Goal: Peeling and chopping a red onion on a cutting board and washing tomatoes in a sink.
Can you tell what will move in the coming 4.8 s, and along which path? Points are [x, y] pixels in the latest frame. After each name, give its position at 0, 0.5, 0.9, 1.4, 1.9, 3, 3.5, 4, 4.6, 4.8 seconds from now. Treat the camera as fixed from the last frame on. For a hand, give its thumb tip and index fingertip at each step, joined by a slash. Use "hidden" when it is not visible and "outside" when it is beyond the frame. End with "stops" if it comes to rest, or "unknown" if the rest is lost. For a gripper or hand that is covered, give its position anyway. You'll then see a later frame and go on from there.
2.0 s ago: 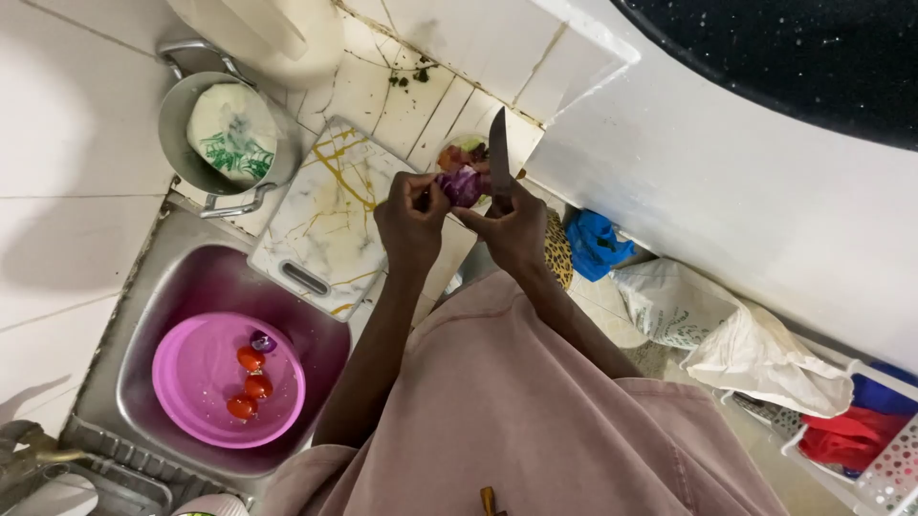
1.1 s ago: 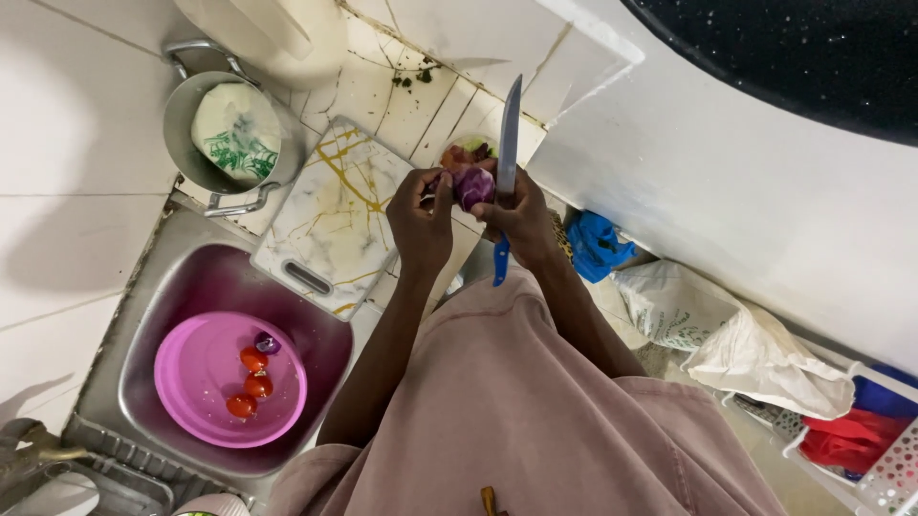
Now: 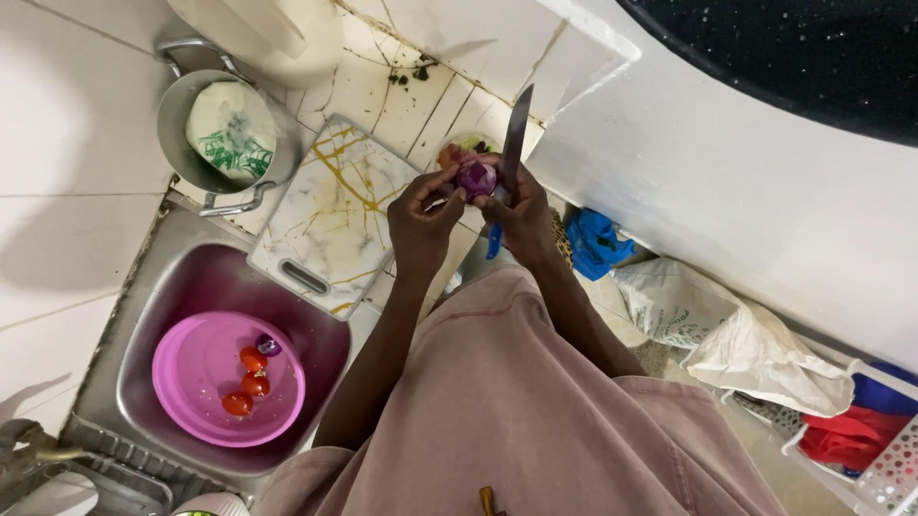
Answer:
blue-handled knife: [509, 172] [508, 168] [506, 170] [503, 172] [500, 172] [502, 185] [512, 194] [525, 189] stops
red onion: [476, 178] [474, 177] [471, 178] [471, 182] [474, 180] [476, 188] [491, 198] stops
left hand: [462, 192]/[453, 167] [449, 183]/[445, 167] [440, 178]/[444, 180] [424, 175]/[428, 179] [424, 178]/[431, 183] [440, 177]/[450, 167] [439, 153]/[447, 145] [458, 173]/[474, 155] [493, 212]/[489, 183] [480, 199]/[482, 176]
right hand: [473, 198]/[484, 159] [470, 194]/[479, 160] [468, 195]/[480, 157] [478, 186]/[478, 157] [488, 179]/[478, 165] [497, 176]/[474, 194] [512, 183]/[492, 197] [511, 193]/[497, 174] [501, 194]/[492, 179] [499, 194]/[492, 177]

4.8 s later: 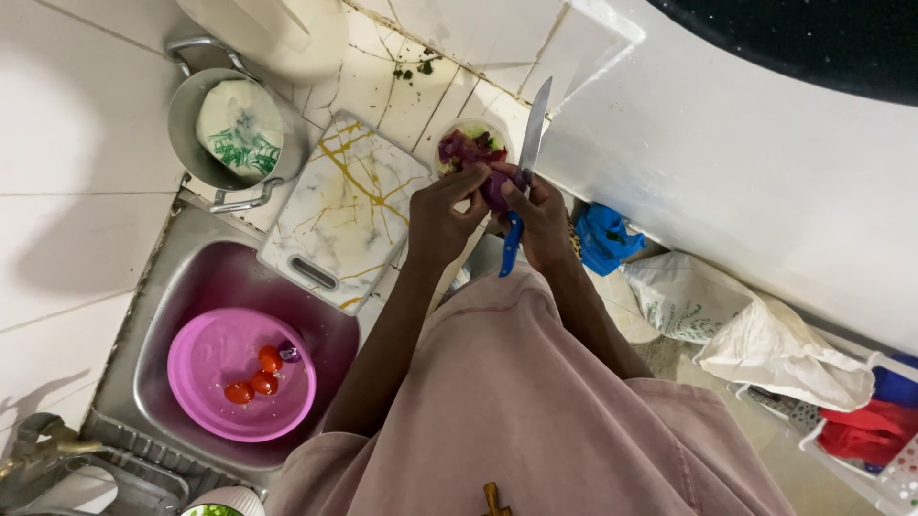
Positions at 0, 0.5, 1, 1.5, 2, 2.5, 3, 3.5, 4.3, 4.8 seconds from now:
left hand: [484, 190]/[486, 167] [483, 190]/[485, 180] [437, 167]/[443, 163] [484, 192]/[482, 171] [427, 165]/[445, 171] [456, 171]/[461, 165] [453, 166]/[465, 144] [502, 203]/[485, 150] [487, 201]/[481, 172] [478, 191]/[472, 167]
right hand: [504, 184]/[496, 168] [504, 179]/[497, 159] [497, 191]/[500, 158] [505, 191]/[502, 171] [503, 189]/[498, 170] [498, 190]/[492, 172] [505, 183]/[499, 165] [508, 166]/[498, 169] [496, 176]/[493, 178] [495, 174]/[490, 173]

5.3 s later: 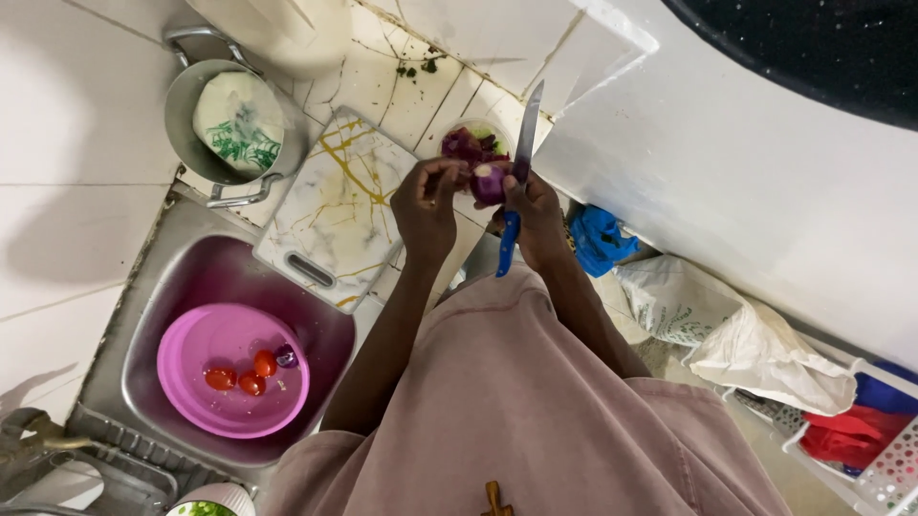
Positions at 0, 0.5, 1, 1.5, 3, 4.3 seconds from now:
blue-handled knife: [519, 179] [519, 181] [524, 172] [526, 171] [518, 176] [508, 209]
red onion: [488, 183] [493, 182] [490, 174] [489, 173] [498, 175] [455, 173]
left hand: [451, 163]/[458, 164] [445, 176]/[461, 147] [489, 177]/[482, 168] [461, 173]/[468, 171] [429, 150]/[430, 150] [476, 157]/[474, 168]
right hand: [504, 175]/[491, 171] [512, 174]/[496, 163] [505, 178]/[499, 156] [505, 178]/[500, 155] [525, 168]/[501, 162] [493, 196]/[501, 202]

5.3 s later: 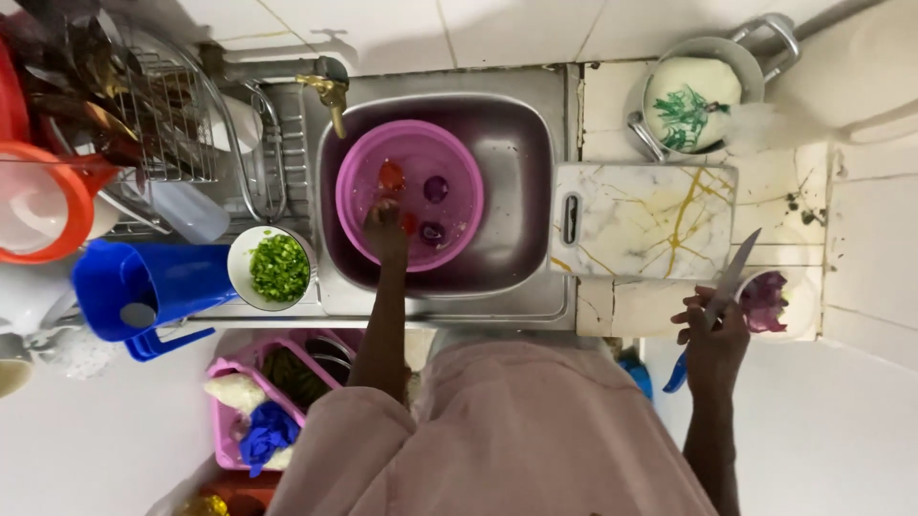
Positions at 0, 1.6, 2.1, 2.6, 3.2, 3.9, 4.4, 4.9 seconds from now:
blue-handled knife: [714, 307] [766, 287] stops
red onion: [435, 188] hidden [397, 193] [392, 195] [391, 181] [379, 146] hidden hidden
small peeled red onion: [432, 232] [419, 242] [413, 216] [410, 217] [407, 197] [404, 173] hidden hidden
brass tap handle: [321, 83] [321, 83] [321, 83] [321, 83] [321, 83] [330, 81] [343, 77] [343, 77]
left hand: [389, 205]/[397, 218] [416, 220]/[407, 206] [390, 184]/[402, 183] [397, 181]/[400, 184] [396, 163]/[388, 170] [401, 136]/[383, 134] [398, 140]/[388, 142] [353, 155]/[355, 155]
right hand: [695, 309]/[694, 293] [448, 182]/[443, 192] [426, 167]/[431, 169] [418, 157]/[411, 166] [415, 162]/[412, 160] [328, 89]/[316, 91] [397, 163]/[398, 160] [382, 152]/[379, 162]

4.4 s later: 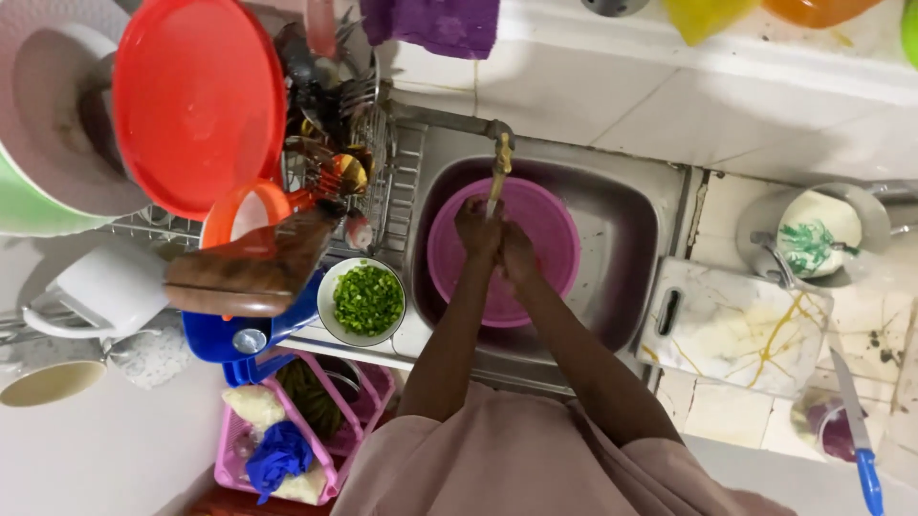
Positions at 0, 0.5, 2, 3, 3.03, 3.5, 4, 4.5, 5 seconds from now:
red onion: hidden hidden [502, 229] [491, 237] [490, 238] [500, 235] [512, 235] [543, 300] [760, 362]
left hand: [505, 201]/[493, 199] [456, 204]/[456, 204] [480, 191]/[500, 198] [481, 197]/[486, 203] [484, 199]/[483, 199] [496, 224]/[510, 224] [491, 234]/[497, 215] [553, 277]/[556, 272] [754, 382]/[756, 344]
right hand: [503, 225]/[499, 219] [495, 213]/[488, 220] [530, 190]/[536, 149] [481, 147]/[504, 141] [480, 143]/[506, 142] [478, 241]/[491, 203] [548, 243]/[559, 223] [588, 263]/[594, 253] [807, 426]/[831, 413]

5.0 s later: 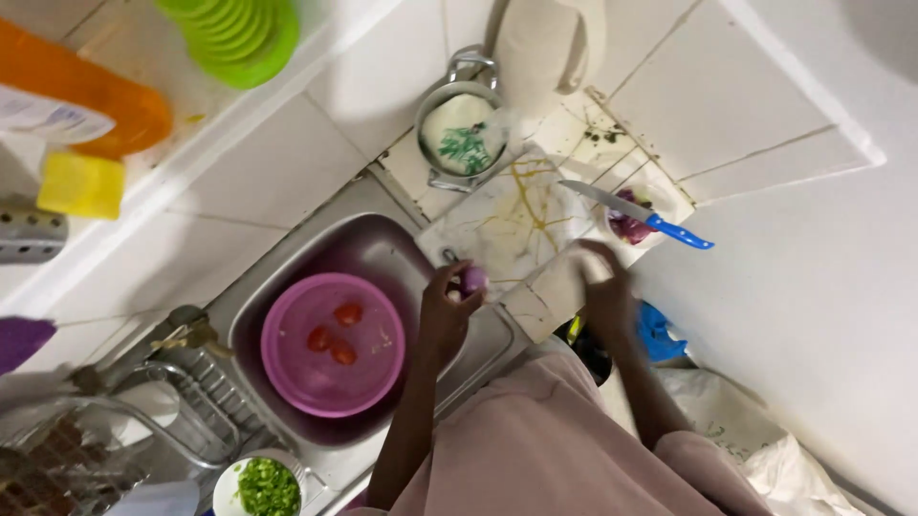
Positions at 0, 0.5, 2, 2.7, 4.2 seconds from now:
blue-handled knife: [635, 214] [641, 214] [582, 253] [510, 255] [552, 239]
red onion: [472, 280] [517, 217] [518, 218] [519, 227] [519, 227]
small peeled red onion: hidden hidden [511, 248] hidden [470, 226]
left hand: [486, 293]/[471, 264] [519, 233]/[512, 203] [529, 258]/[500, 223] [516, 283]/[472, 257] [490, 235]/[458, 208]
right hand: [570, 268]/[569, 246] [668, 240]/[664, 212] [573, 255]/[569, 254] [524, 281]/[533, 272] [557, 268]/[560, 272]

